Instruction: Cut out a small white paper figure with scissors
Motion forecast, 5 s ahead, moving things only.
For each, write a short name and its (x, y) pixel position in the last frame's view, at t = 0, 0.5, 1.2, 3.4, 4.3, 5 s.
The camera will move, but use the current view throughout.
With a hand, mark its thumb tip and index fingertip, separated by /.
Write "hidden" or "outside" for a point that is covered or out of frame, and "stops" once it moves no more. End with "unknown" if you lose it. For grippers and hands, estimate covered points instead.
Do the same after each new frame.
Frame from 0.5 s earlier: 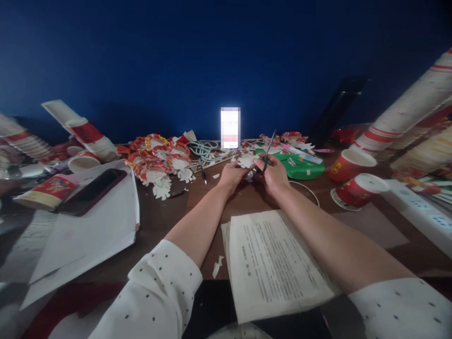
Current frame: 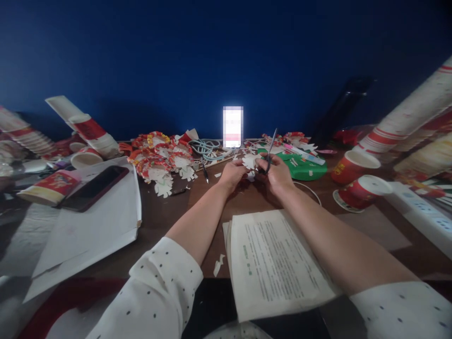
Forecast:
small white paper figure: (249, 162) (250, 164) (249, 158) (250, 158) (232, 146) (246, 152)
black-handled scissors: (269, 156) (272, 154) (269, 155) (265, 159) (246, 175) (248, 168)
left hand: (254, 169)/(251, 164) (240, 155)/(239, 161) (249, 165)/(242, 163) (247, 160)/(242, 162) (228, 151)/(228, 152) (243, 154)/(240, 159)
right hand: (255, 159)/(261, 155) (258, 158)/(264, 153) (256, 158)/(261, 154) (251, 161)/(258, 156) (234, 181)/(236, 182) (238, 173)/(238, 174)

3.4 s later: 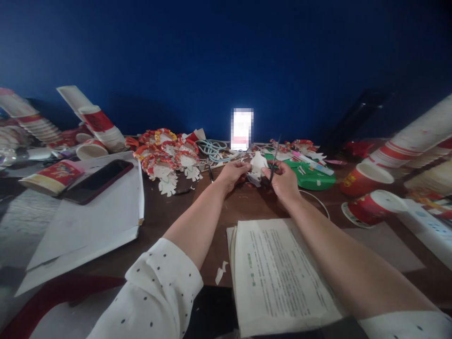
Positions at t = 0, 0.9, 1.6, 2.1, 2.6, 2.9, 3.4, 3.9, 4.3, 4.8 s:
small white paper figure: (258, 163) (240, 148) (254, 156) (256, 156) (255, 156) (254, 157) stops
black-handled scissors: (273, 165) (253, 179) (256, 173) stops
left hand: (255, 164)/(249, 166) (235, 154)/(235, 155) (251, 158)/(248, 162) (251, 160)/(249, 164) (255, 161)/(249, 165) (251, 162)/(247, 165) (252, 163)/(247, 166) (252, 163)/(246, 166) stops
right hand: (259, 166)/(266, 161) (241, 185)/(242, 186) (245, 177)/(244, 177) (247, 176)/(249, 182) (248, 175)/(253, 183) (248, 176)/(255, 185) (248, 177)/(254, 187) (247, 178)/(253, 188) (248, 178)/(251, 187) (247, 178)/(254, 189)

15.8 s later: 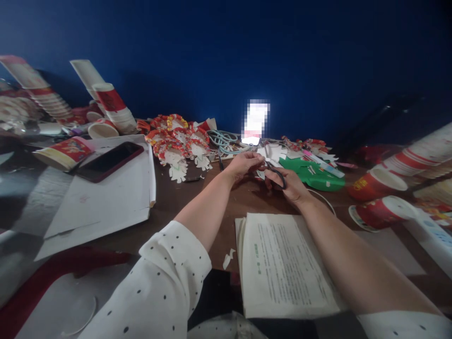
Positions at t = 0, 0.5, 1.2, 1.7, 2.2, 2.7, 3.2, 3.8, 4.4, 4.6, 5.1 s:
small white paper figure: (273, 152) (273, 152) (272, 154) (273, 152) (270, 149) (270, 150) (269, 148) (267, 148) (265, 149) (263, 150) (261, 151)
right hand: (264, 171)/(265, 181) (264, 171)/(266, 182) (262, 171)/(265, 182) (263, 170)/(264, 180) (265, 169)/(268, 180) (264, 169)/(266, 179) (265, 170)/(266, 180) (265, 168)/(268, 180) (265, 168)/(268, 180) (261, 169)/(260, 172) (257, 173)/(257, 172)

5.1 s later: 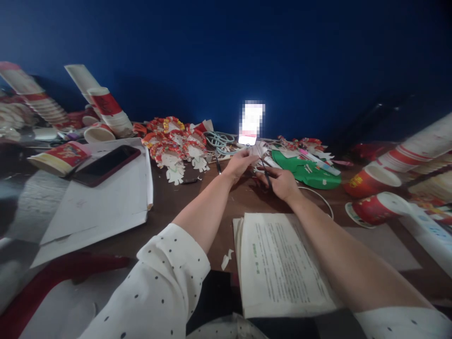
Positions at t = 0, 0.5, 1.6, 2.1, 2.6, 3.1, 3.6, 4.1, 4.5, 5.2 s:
right hand: (254, 173)/(254, 172) (258, 169)/(256, 171) (259, 168)/(264, 181) stops

